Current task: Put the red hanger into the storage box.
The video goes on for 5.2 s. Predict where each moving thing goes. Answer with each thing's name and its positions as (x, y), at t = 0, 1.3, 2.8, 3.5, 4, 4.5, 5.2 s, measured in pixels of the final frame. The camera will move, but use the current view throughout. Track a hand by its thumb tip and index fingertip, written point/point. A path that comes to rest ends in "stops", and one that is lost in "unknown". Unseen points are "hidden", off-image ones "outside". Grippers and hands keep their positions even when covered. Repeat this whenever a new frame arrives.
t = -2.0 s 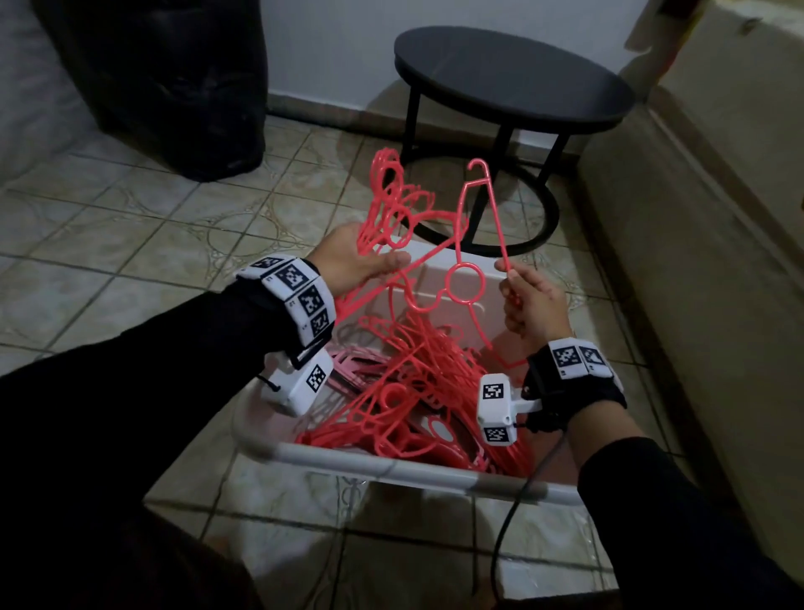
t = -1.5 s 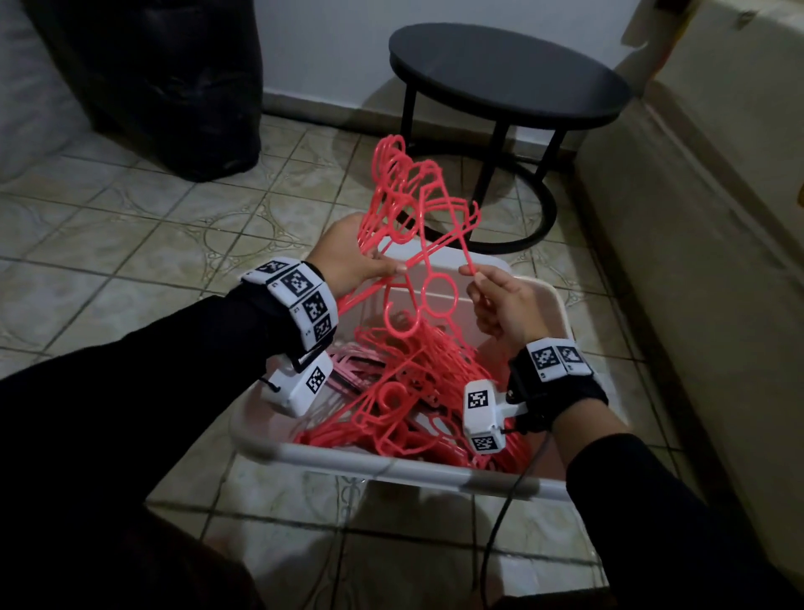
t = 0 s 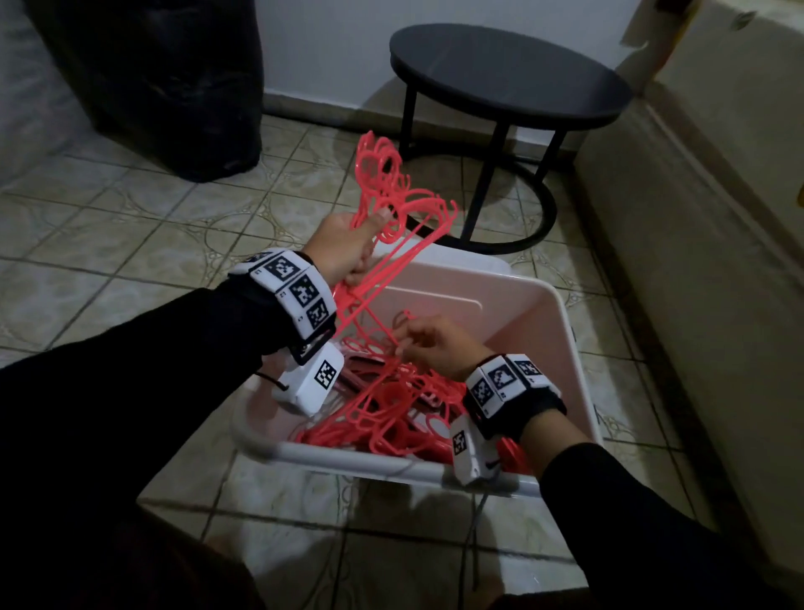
bunch of red hangers: (387, 226) (399, 215) (384, 207) (358, 208) (371, 248) (374, 251) (408, 276)
red plastic hanger: hidden (414, 325) (434, 338) (452, 323) (441, 315) (424, 332) (433, 330)
left hand: (386, 207)/(378, 235) (374, 185)/(388, 211) (367, 193)/(368, 216) (351, 193)/(349, 218) (376, 271)/(370, 268) (365, 292)/(373, 271) (409, 322)/(403, 304)
right hand: (401, 352)/(395, 347) (422, 320)/(416, 323) (447, 301)/(426, 302) (487, 322)/(477, 315) (468, 304)/(465, 307) (455, 319)/(445, 325) (456, 334)/(451, 335)

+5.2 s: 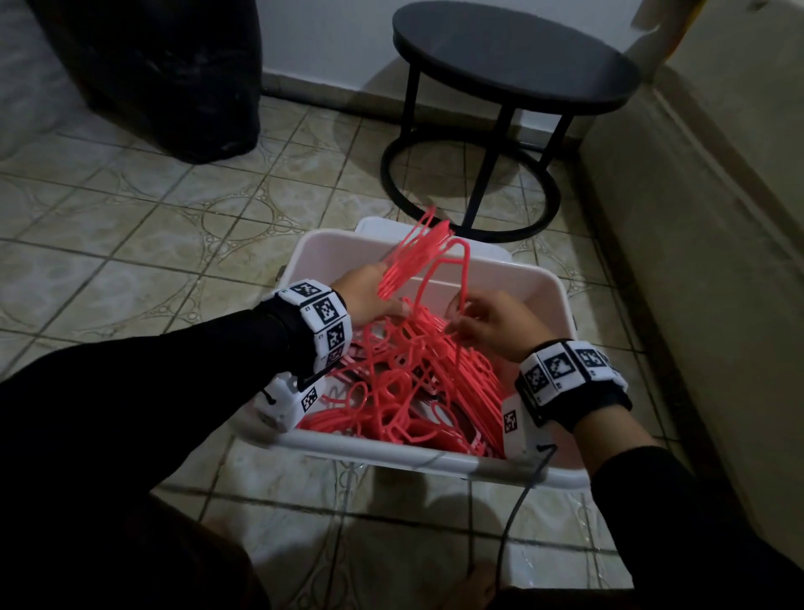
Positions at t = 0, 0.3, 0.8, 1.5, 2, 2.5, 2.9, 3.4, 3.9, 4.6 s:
bunch of red hangers: (408, 262) (379, 223) (374, 211) (353, 228) (350, 227) (341, 177) (379, 168) (403, 208) (407, 258) (365, 206)
red plastic hanger: (433, 317) (412, 316) (402, 321) (395, 332) (396, 332) (411, 274) (451, 255) (468, 297) (417, 265) hidden
left hand: (409, 308)/(403, 291) (393, 225)/(382, 254) (393, 248)/(376, 248) (357, 266)/(340, 253) (350, 263)/(340, 248) (347, 200)/(336, 182) (396, 201)/(380, 201) (412, 216)/(386, 237) (426, 285)/(407, 279) (364, 184)/(349, 225)
right hand: (456, 321)/(452, 322) (413, 328)/(413, 324) (425, 328)/(419, 314) (436, 334)/(432, 329) (439, 324)/(439, 323) (454, 291)/(443, 290) (468, 258)/(477, 252) (499, 252)/(499, 240) (415, 238)/(412, 215) (419, 325)/(418, 296)

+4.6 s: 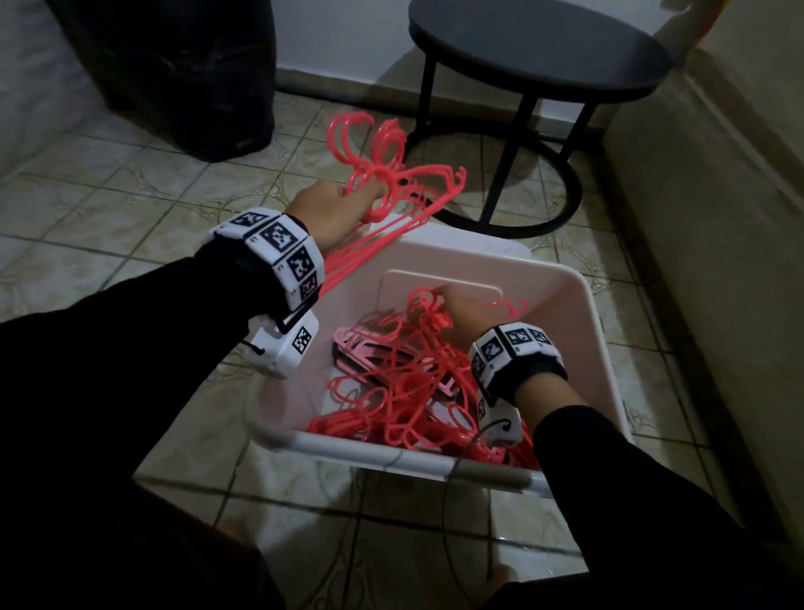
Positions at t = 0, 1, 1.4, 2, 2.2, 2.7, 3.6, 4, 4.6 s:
bunch of red hangers: (382, 204) (382, 214) (380, 210) (369, 200) (373, 198) (398, 228) (438, 258) (436, 259) (448, 267)
red plastic hanger: hidden hidden hidden (407, 323) (409, 329) (442, 263) hidden hidden hidden
left hand: (382, 181)/(366, 224) (377, 203)/(358, 237) (376, 198)/(361, 232) (363, 186)/(348, 221) (368, 185)/(353, 221) (397, 178)/(368, 241) (439, 286)/(425, 264) (428, 280)/(423, 270) (438, 284)/(448, 224)
right hand: (437, 326)/(435, 296) (430, 327)/(426, 323) (414, 322)/(411, 305) (429, 297)/(422, 308) (461, 338)/(466, 315) (535, 262)/(524, 260) (426, 239)/(478, 192) (464, 220)/(474, 185) (475, 221)/(469, 207)

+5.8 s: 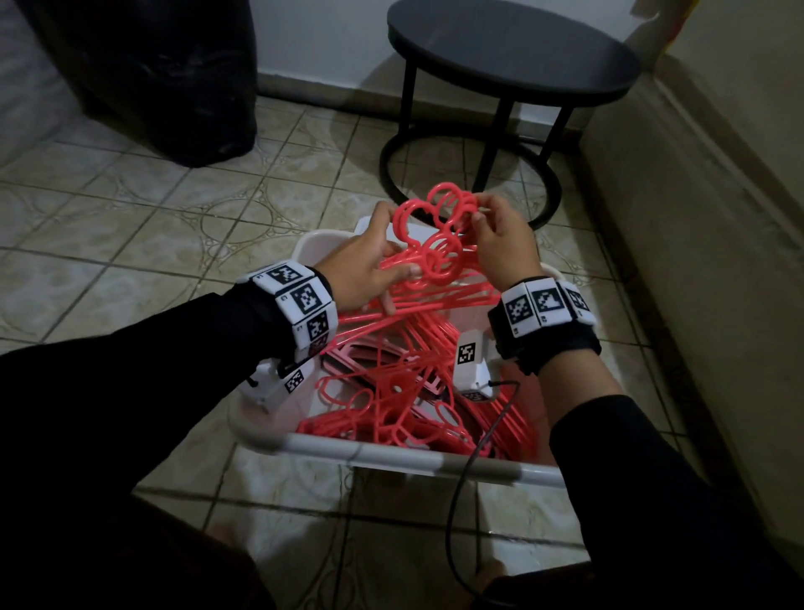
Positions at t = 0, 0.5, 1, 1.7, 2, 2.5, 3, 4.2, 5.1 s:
bunch of red hangers: (431, 262) (430, 265) (416, 257) (417, 265) (417, 265) (380, 247) (383, 235) (387, 223) (393, 217)
red plastic hanger: hidden hidden hidden hidden hidden hidden (405, 337) (406, 274) hidden
left hand: (419, 264)/(404, 233) (420, 264)/(405, 219) (414, 268)/(405, 248) (415, 287)/(413, 266) (414, 274)/(394, 267) (375, 251)/(347, 265) (379, 220)/(357, 248) (383, 197)/(361, 242) (392, 215)/(371, 223)
right hand: (472, 213)/(458, 205) (460, 210)/(445, 194) (420, 243)/(426, 205) (422, 235)/(428, 205) (444, 215)/(435, 200) (439, 332)/(454, 338) (408, 333)/(400, 331) (475, 260)/(462, 266) (466, 397)/(452, 370)

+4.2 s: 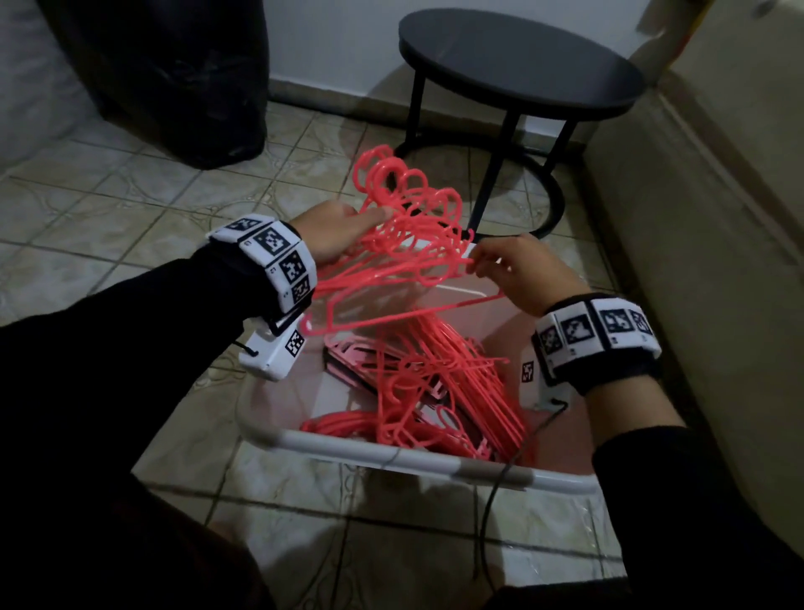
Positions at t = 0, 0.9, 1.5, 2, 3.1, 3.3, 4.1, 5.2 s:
bunch of red hangers: (396, 229) (402, 224) (411, 227) (426, 233) (413, 231) (414, 230) (415, 240) (416, 255)
red plastic hanger: hidden hidden hidden hidden (437, 338) (458, 337) (449, 340) hidden
left hand: (393, 204)/(370, 246) (401, 221)/(380, 228) (408, 225)/(387, 236) (420, 232)/(403, 241) (411, 234)/(389, 240) (411, 234)/(389, 240) (413, 244)/(391, 247) (427, 293)/(425, 272)
right hand: (480, 267)/(467, 272) (468, 401)/(455, 374) (471, 394)/(459, 387) (459, 427)/(450, 422) (467, 345)/(458, 346) (481, 353)/(482, 349) (487, 359)/(477, 363) (438, 268)/(436, 253)

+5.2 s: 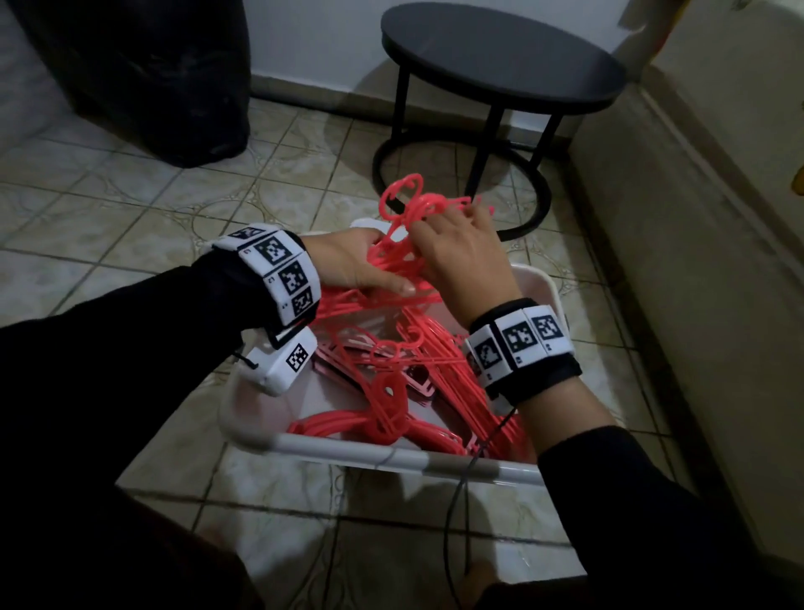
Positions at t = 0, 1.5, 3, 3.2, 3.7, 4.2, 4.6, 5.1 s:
bunch of red hangers: (400, 252) (369, 195) (370, 198) (368, 198) (370, 202) (369, 206) (371, 218) (407, 257)
small cluster of red hangers: hidden (382, 368) (392, 357) (394, 361) (418, 362) (422, 347) (430, 358) (440, 358)
left hand: (411, 289)/(410, 268) (374, 201)/(355, 203) (372, 204)/(353, 208) (372, 206)/(353, 210) (373, 213)/(355, 216) (374, 216)/(354, 222) (375, 229)/(357, 231) (408, 300)/(382, 252)
right hand: (423, 264)/(420, 249) (417, 364)/(423, 362) (441, 340)/(438, 329) (439, 342)/(436, 327) (459, 340)/(460, 328) (478, 320)/(470, 316) (472, 329)/(467, 320) (480, 323)/(472, 322)

